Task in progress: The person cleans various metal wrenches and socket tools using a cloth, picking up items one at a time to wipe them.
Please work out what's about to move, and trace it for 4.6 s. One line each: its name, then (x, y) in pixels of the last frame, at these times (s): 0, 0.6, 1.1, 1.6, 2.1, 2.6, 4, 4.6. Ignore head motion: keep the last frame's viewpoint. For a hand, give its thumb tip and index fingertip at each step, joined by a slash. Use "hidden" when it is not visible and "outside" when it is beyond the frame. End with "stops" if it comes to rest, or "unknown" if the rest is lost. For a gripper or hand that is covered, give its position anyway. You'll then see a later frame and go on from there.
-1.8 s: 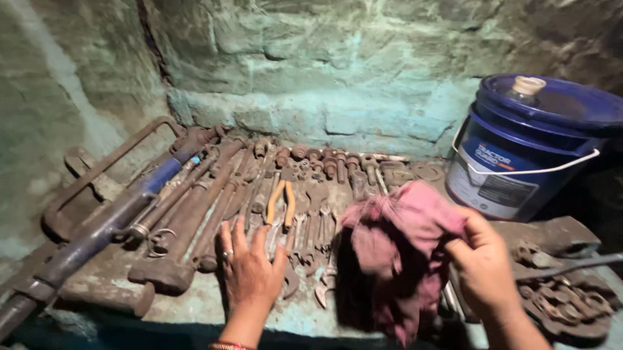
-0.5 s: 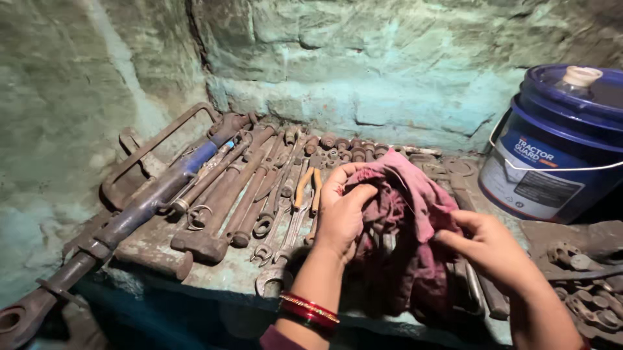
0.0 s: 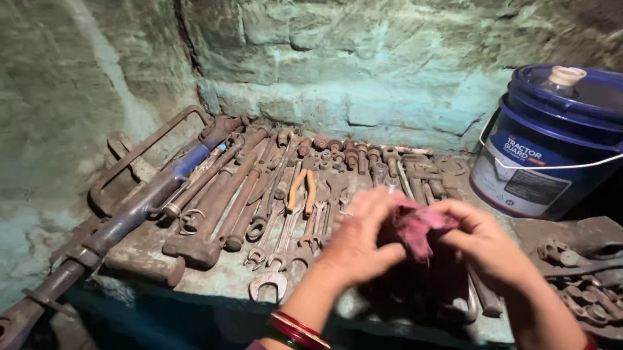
pink cloth rag: (421, 233) (419, 241) (407, 200) (458, 224) (407, 208) (420, 205) (444, 222) (458, 252)
left hand: (397, 249)/(397, 198) (371, 213)/(383, 188) (259, 165)/(263, 161) (408, 270)/(392, 190) (372, 166)/(387, 162) (352, 185)/(371, 183) (423, 224)/(398, 195) (456, 226)/(434, 208)
right hand: (439, 235)/(424, 217) (444, 235)/(429, 212) (513, 188)/(481, 181) (521, 195)/(484, 183) (439, 227)/(472, 181) (476, 203)/(464, 192) (444, 237)/(461, 201) (458, 253)/(437, 227)

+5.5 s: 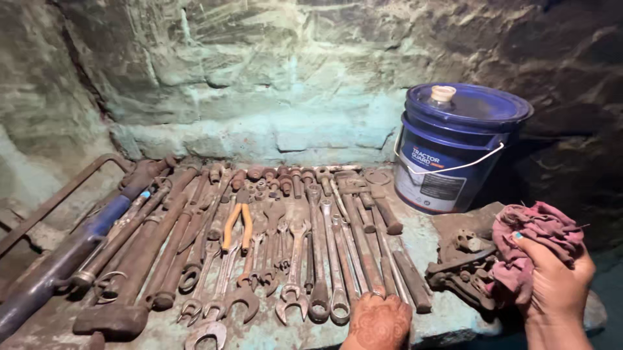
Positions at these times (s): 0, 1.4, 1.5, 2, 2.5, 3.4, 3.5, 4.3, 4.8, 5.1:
pink cloth rag: (531, 243) (408, 234) (387, 228) (338, 224) (329, 214) (344, 255) (346, 236) (345, 229) (353, 234) (347, 269)
L-shaped socket wrench: (392, 269) (324, 242) (325, 244) (303, 224) (308, 227) (318, 234) (318, 226) (311, 228) (319, 250) (324, 266)
left hand: (402, 321)/(400, 315) (324, 212)/(318, 213) (323, 217)/(315, 222) (285, 214)/(291, 191) (292, 200)/(298, 179) (304, 208)/(310, 187) (305, 208)/(312, 187) (308, 207)/(311, 191) (342, 220)/(321, 222) (337, 234)/(327, 255)
right hand: (519, 237)/(539, 213) (400, 237)/(409, 210) (374, 235)/(383, 204) (332, 238)/(331, 205) (329, 233)/(327, 194) (329, 259)/(331, 235) (331, 251)/(334, 219) (330, 240)/(334, 212) (338, 245)/(341, 213) (339, 283)/(336, 252)

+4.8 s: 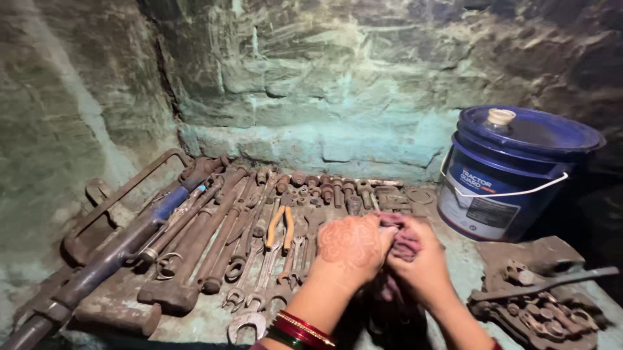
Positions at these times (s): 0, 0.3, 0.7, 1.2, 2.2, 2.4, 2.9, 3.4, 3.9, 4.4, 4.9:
pink cloth rag: (401, 248) (389, 283) (515, 266) (607, 286) (570, 289) (570, 292) (495, 277) (369, 260) (389, 279) (396, 285) (398, 263)
L-shaped socket wrench: (386, 254) (394, 269) (451, 242) (468, 294) (459, 276) stops
thick rusty metal bar: (458, 296) (458, 296) (458, 296) (458, 296) (458, 296) (458, 285) (409, 244) (349, 254) (373, 258) (390, 255) (390, 251)
left hand: (395, 231)/(372, 231) (387, 245)/(374, 264) (421, 246)/(411, 252) (443, 341)/(433, 331) (474, 319)/(466, 315) (483, 322)/(474, 314) (394, 239)/(392, 224) (354, 259)/(349, 244) (370, 262)/(374, 242) (379, 261)/(386, 230) (394, 261)/(384, 238)
right hand: (384, 257)/(390, 226) (381, 295)/(380, 264) (505, 264)/(513, 239) (590, 273)/(606, 247) (556, 283)/(573, 261) (554, 285)/(575, 261) (480, 274)/(497, 247) (371, 267)/(372, 237) (390, 267)/(390, 245) (396, 274)/(397, 249) (384, 286)/(398, 240)

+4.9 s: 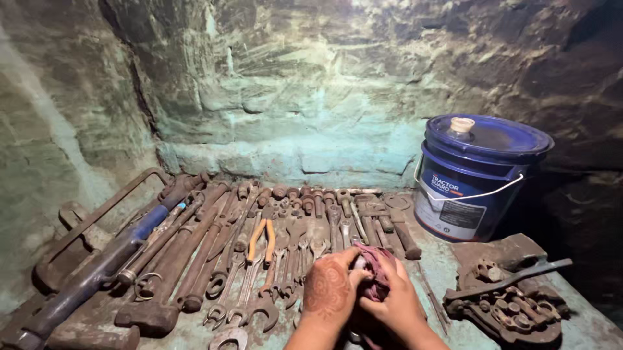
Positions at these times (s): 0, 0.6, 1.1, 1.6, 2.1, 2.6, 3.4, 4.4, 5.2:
pink cloth rag: (376, 274) (373, 286) (372, 285) (373, 281) (386, 290) (383, 299) (513, 234) (486, 241) (492, 251)
thick rusty metal bar: (359, 264) (357, 263) (354, 262) (357, 250) (363, 246) (366, 247) (433, 290) (439, 305) (439, 305)
left hand: (369, 273)/(359, 251) (365, 273)/(358, 252) (362, 268)/(358, 249) (361, 252)/(359, 238) (367, 246)/(364, 232) (370, 249)/(367, 232) (459, 320)/(461, 317) (428, 327)/(421, 294) (428, 303)/(425, 289)
right hand: (363, 298)/(375, 251) (364, 295)/(371, 252) (364, 293)/(370, 251) (364, 285)/(375, 245) (376, 276)/(372, 246) (377, 292)/(376, 266) (511, 233)/(524, 207) (485, 245)/(491, 210) (489, 251)/(496, 218)

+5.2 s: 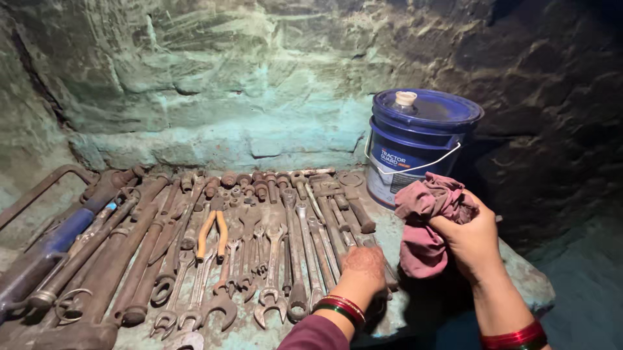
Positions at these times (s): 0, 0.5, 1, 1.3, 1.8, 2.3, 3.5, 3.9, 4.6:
pink cloth rag: (430, 216) (431, 216) (370, 230) (326, 238) (312, 240) (326, 264) (321, 255) (348, 219) (348, 233)
thin rod tool with handle: (358, 245) (370, 267) (323, 221) (299, 207) (273, 216) (249, 222) (261, 211) (288, 218) (327, 227)
left hand: (378, 273)/(374, 259) (379, 245)/(372, 236) (309, 201)/(299, 186) (302, 212)/(296, 197) (277, 216)/(272, 207) (193, 200)/(189, 184) (274, 226)/(273, 213) (311, 239)/(317, 243) (319, 242)/(326, 256)
right hand: (428, 216)/(432, 184) (431, 217)/(433, 182) (373, 233)/(382, 192) (319, 247)/(324, 207) (309, 251)/(309, 213) (327, 257)/(327, 232) (321, 248)/(324, 235) (333, 220)/(338, 206) (346, 231)/(345, 196)

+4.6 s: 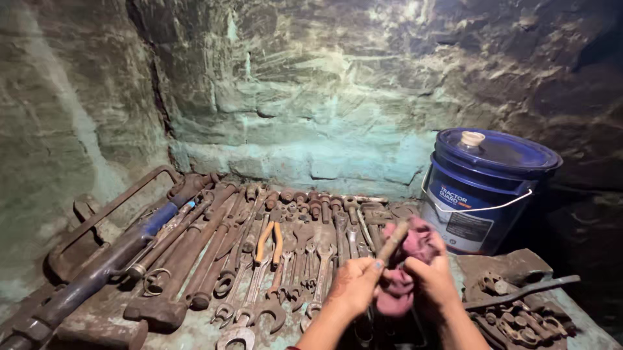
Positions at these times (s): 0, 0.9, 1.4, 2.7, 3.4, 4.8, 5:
pink cloth rag: (409, 261) (436, 248) (417, 255) (452, 307) (473, 329) (376, 246) (379, 254)
thin rod tool with handle: (387, 251) (393, 274) hidden hidden (419, 306) hidden hidden
ring spanner: (379, 303) (379, 303) (379, 303) (379, 303) (379, 303) hidden (365, 293)
left hand: (379, 264)/(384, 279) (387, 278)/(380, 289) (380, 278)/(385, 263) (352, 297)/(354, 293) (380, 327)/(384, 322) (355, 235)/(361, 225) (358, 245)/(359, 240)
right hand: (408, 258)/(409, 224) (439, 236)/(430, 227) (410, 253)/(412, 239) (457, 321)/(443, 290) (468, 315)/(467, 287) (369, 271)/(378, 223) (363, 269)/(374, 241)

